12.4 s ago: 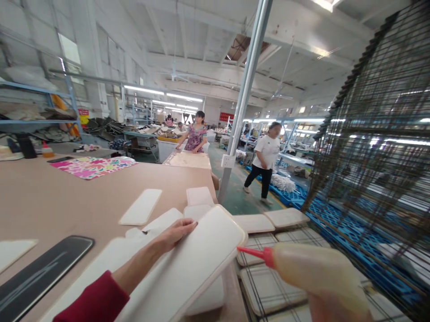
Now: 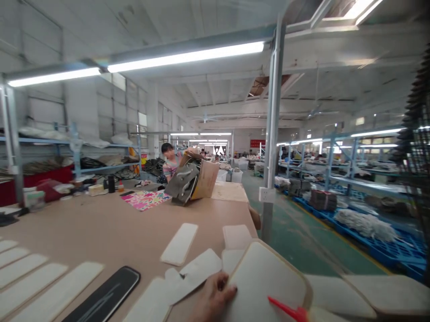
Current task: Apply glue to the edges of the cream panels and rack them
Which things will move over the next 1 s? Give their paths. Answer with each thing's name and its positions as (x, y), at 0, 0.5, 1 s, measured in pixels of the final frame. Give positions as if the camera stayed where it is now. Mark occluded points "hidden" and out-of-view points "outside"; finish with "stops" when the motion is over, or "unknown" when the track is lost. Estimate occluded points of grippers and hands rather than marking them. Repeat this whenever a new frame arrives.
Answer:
large cream rounded panel: hidden (276, 278) (253, 310)

